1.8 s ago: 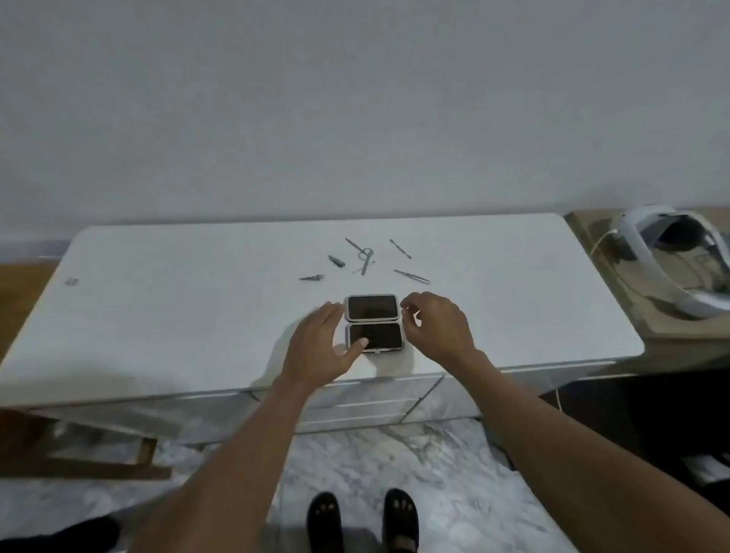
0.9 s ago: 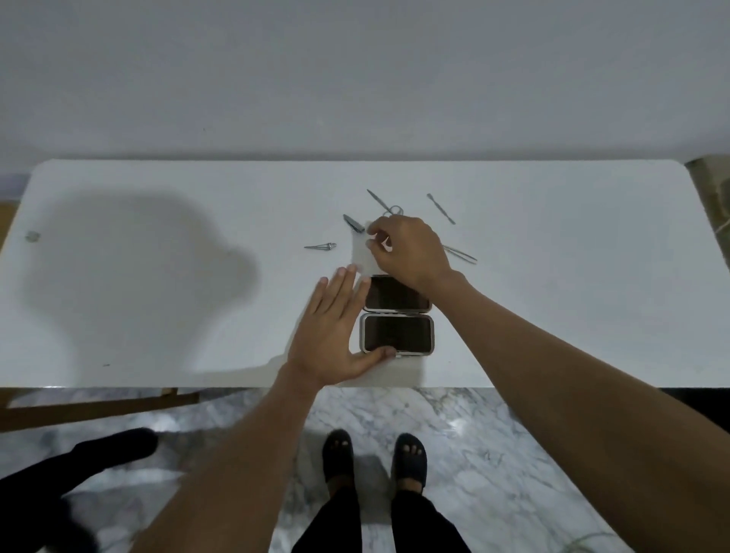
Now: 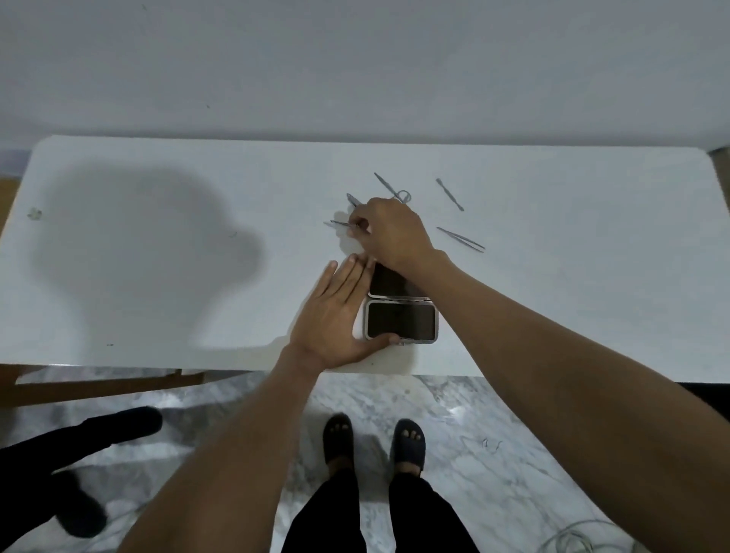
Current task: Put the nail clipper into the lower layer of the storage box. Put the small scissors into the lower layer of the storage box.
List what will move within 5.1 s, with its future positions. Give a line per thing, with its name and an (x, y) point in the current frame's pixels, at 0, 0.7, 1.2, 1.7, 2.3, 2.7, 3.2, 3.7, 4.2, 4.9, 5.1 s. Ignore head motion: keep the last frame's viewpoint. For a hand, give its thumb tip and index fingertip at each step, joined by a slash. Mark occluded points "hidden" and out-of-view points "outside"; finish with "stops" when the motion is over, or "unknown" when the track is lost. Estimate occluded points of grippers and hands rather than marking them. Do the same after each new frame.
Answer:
silver nail clipper: (346, 223) (413, 312) (413, 334) (403, 333) (396, 330) stops
small scissors: (395, 192) (395, 192) (395, 192) (395, 192) (395, 192) (395, 192) (395, 192) (395, 192) (389, 192) (400, 218) (411, 261)
right hand: (350, 226)/(352, 225) (426, 309)/(422, 307) (422, 333)/(417, 328) (423, 336)/(417, 328) (416, 331)/(409, 329) (443, 276)/(438, 274) (422, 226)/(419, 226) (405, 191)/(406, 195) (406, 198)/(409, 194) (419, 221)/(415, 224) (437, 264)/(432, 267)

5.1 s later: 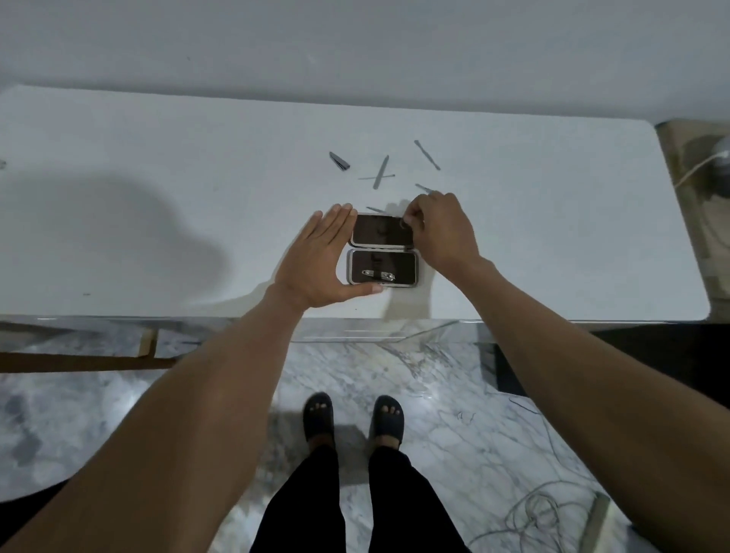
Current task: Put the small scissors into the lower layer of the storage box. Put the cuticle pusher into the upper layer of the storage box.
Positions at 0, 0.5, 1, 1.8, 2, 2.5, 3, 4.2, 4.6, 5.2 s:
small scissors: (392, 214) (413, 270) (391, 267) (384, 265) stops
slanted cuticle nipper: (340, 161) (340, 161) (340, 161) (340, 161) (340, 161) (339, 160) (341, 157) (399, 251) (391, 254) (378, 254)
right hand: (416, 215)/(412, 219) (441, 268)/(434, 266) (414, 262)/(413, 259) (392, 221)/(391, 218) (378, 184)/(379, 174) (339, 165)/(342, 157) (352, 156)/(347, 158) (413, 248)/(405, 247) (398, 259)/(395, 246) (395, 256)/(392, 248)

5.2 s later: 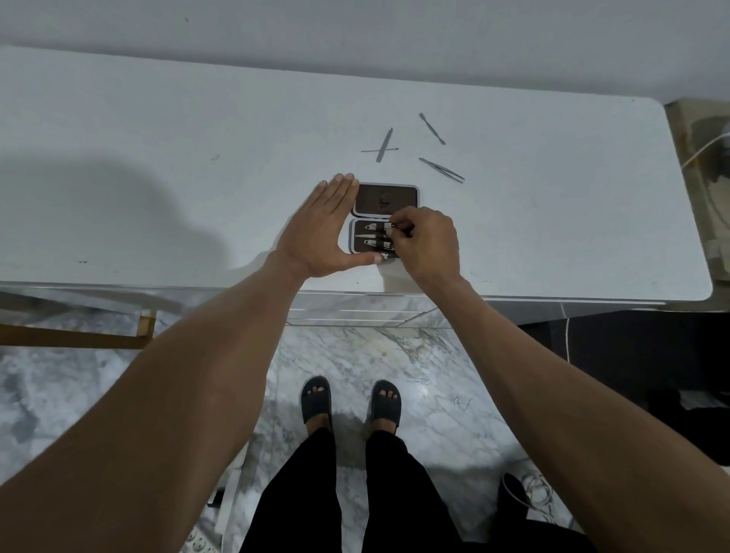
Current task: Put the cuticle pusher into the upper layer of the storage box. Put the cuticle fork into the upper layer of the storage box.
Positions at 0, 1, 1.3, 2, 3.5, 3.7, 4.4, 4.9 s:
flat metal nail file: (384, 145) (384, 145) (385, 139) (376, 143) (413, 203) (415, 207) (417, 208) (411, 208)
right hand: (397, 229)/(393, 220) (392, 158)/(397, 161) (377, 142)/(390, 151) (390, 148)/(393, 147) (424, 204)/(422, 195) (421, 206)/(426, 201) (424, 208)/(435, 201) (412, 208)/(413, 204)

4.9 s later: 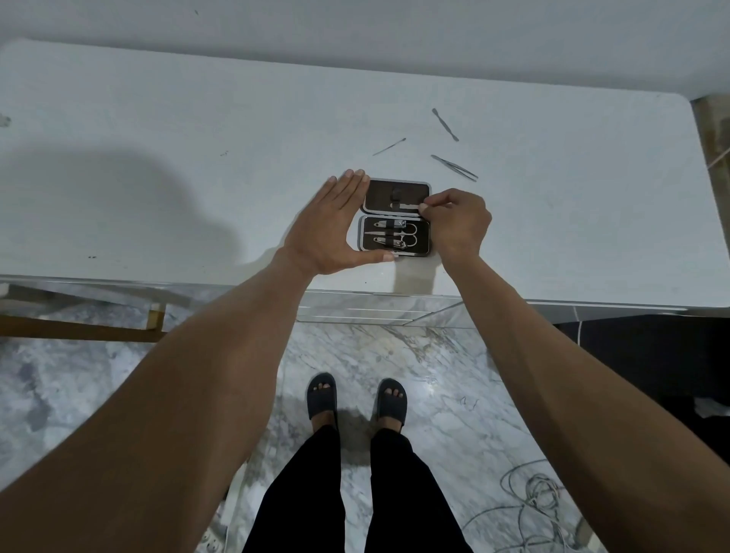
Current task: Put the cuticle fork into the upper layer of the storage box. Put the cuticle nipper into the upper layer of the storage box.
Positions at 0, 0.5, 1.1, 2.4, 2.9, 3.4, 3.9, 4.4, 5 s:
flat metal nail file: (422, 206) (410, 206) (404, 207) (397, 205) stops
metal tweezers: (455, 166) (455, 166) (455, 166) (447, 166) (441, 173) (416, 196) (417, 196) (418, 196) (403, 197)
right hand: (423, 207)/(424, 203) (427, 204)/(416, 205) (423, 202)/(413, 204) (463, 171)/(455, 167) (458, 175)/(450, 173) (437, 192)/(427, 195) (424, 193)/(417, 196) (425, 198)/(416, 195) (421, 195)/(417, 189)

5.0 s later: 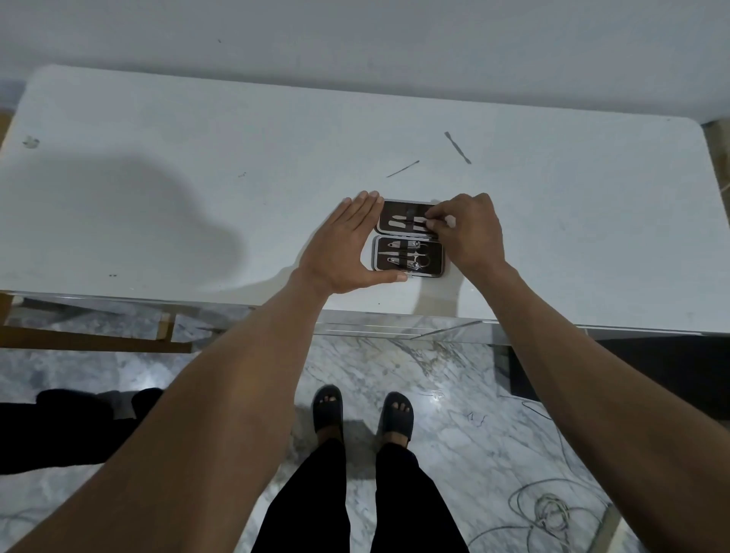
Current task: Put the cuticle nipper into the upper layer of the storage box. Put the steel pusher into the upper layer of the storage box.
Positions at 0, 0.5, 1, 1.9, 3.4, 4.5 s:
thin metal pick: (404, 169) (404, 169) (404, 169) (403, 166) (406, 171) (407, 185)
right hand: (434, 218)/(430, 211) (422, 219)/(416, 213) (432, 169)/(431, 162) (437, 171)/(436, 160) (431, 170)/(432, 166) (429, 170)/(426, 170)

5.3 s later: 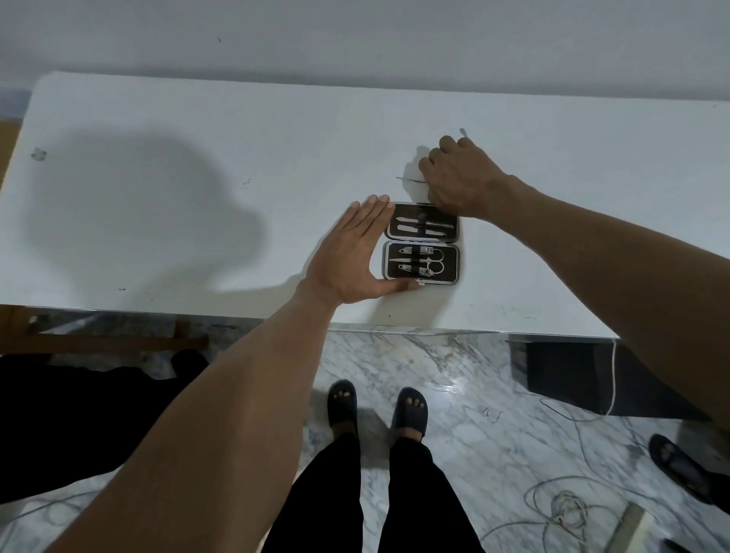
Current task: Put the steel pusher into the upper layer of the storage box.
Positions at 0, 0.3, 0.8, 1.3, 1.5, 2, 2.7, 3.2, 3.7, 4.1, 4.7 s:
thin metal pick: (414, 180) (415, 182) (427, 179) (425, 185) (422, 186) (431, 183) (451, 217) (438, 217) (429, 217) (417, 216) (421, 215)
right hand: (440, 179)/(440, 165) (434, 181)/(440, 168) (454, 186)/(462, 186) (447, 182)/(446, 179) (449, 189)/(450, 172) (455, 182)/(451, 184) (479, 216)/(469, 213) (471, 217)/(453, 212) (461, 211)/(443, 210) (448, 211)/(433, 214) (495, 159)/(501, 151)

